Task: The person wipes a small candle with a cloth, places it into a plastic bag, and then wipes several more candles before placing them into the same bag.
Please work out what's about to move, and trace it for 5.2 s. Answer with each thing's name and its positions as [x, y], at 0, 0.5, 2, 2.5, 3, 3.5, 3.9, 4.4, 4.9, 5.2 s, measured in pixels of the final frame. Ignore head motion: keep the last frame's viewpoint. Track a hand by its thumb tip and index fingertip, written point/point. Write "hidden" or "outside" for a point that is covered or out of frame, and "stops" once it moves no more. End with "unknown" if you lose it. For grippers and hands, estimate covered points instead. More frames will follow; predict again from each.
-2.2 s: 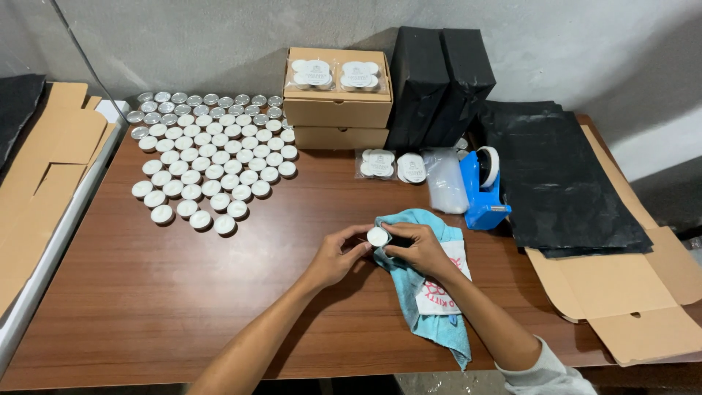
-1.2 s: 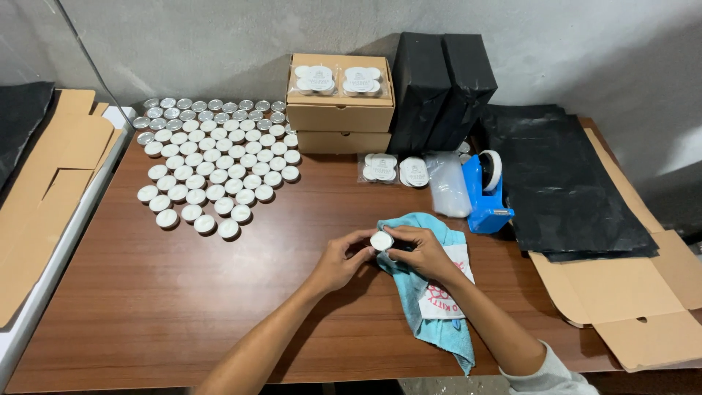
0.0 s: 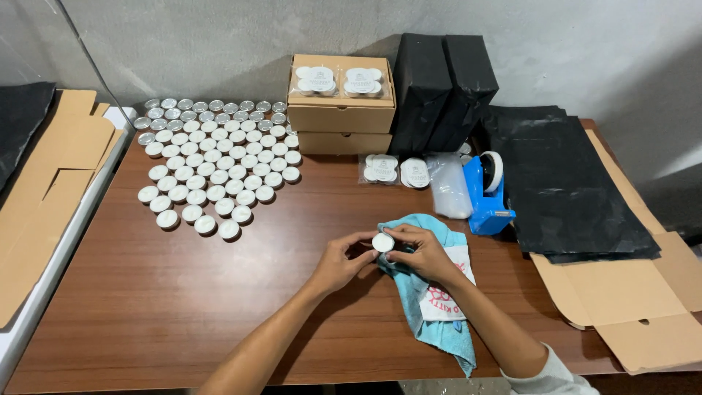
white tealight candle: [383, 242] [378, 240] [379, 242] [378, 240] [361, 231] [355, 226] stops
white tealight candle: [228, 229] [228, 229] [228, 229] [228, 229] [228, 229] [228, 229] [228, 231] [330, 225] [377, 243] [376, 246]
left hand: [379, 252]/[381, 232] [370, 251]/[374, 228] [381, 253]/[373, 233] [382, 250]/[373, 232] [362, 243]/[353, 226] [304, 233]/[285, 223] [245, 234]/[214, 244] [333, 241]/[326, 213] [378, 256]/[372, 231] [379, 261]/[372, 238]
right hand: [384, 256]/[381, 228] [392, 244]/[387, 233] [387, 239]/[377, 229] [386, 235]/[380, 226] [400, 227]/[396, 219] [397, 233]/[392, 222] [397, 234]/[392, 221] [397, 238]/[392, 221] [386, 257]/[378, 230] [383, 261]/[375, 232]

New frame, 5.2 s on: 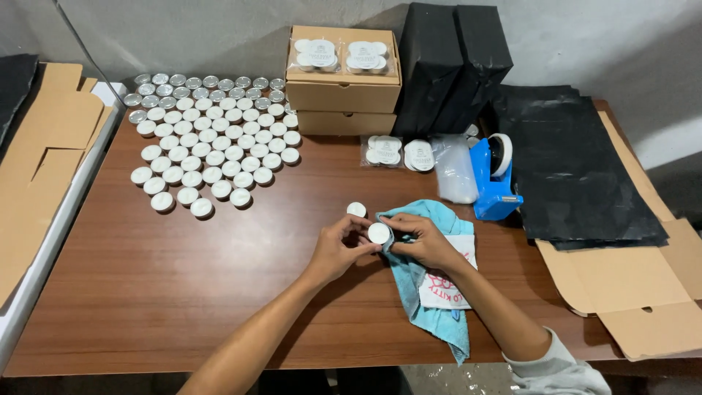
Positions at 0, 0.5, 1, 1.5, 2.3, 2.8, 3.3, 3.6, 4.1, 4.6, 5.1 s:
right hand: [385, 247]/[377, 218] [390, 247]/[377, 217] [390, 243]/[385, 226] [384, 249]/[378, 223] [389, 238]/[383, 225] [385, 249]/[380, 218] [384, 249]/[379, 222] stops

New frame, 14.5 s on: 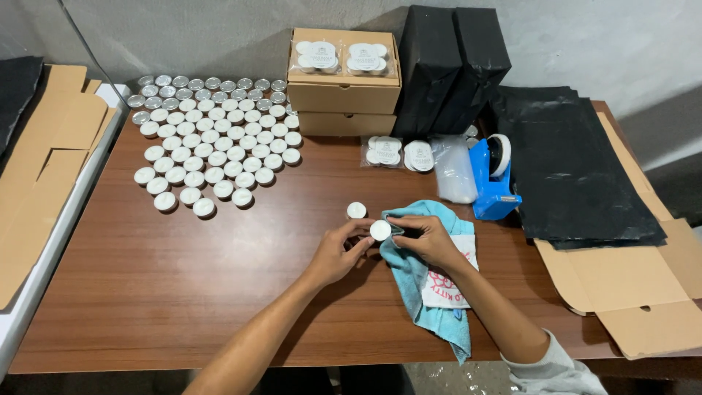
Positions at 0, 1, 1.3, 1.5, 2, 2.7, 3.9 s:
white tealight candle: [380, 230] [381, 234] [381, 236] [379, 230] [380, 235] [380, 236] [350, 224]
left hand: [374, 242]/[377, 223] [373, 243]/[378, 226] [373, 244]/[380, 224] [374, 242]/[378, 220] [380, 248]/[374, 228] [380, 249]/[374, 229] [347, 239]/[339, 238]

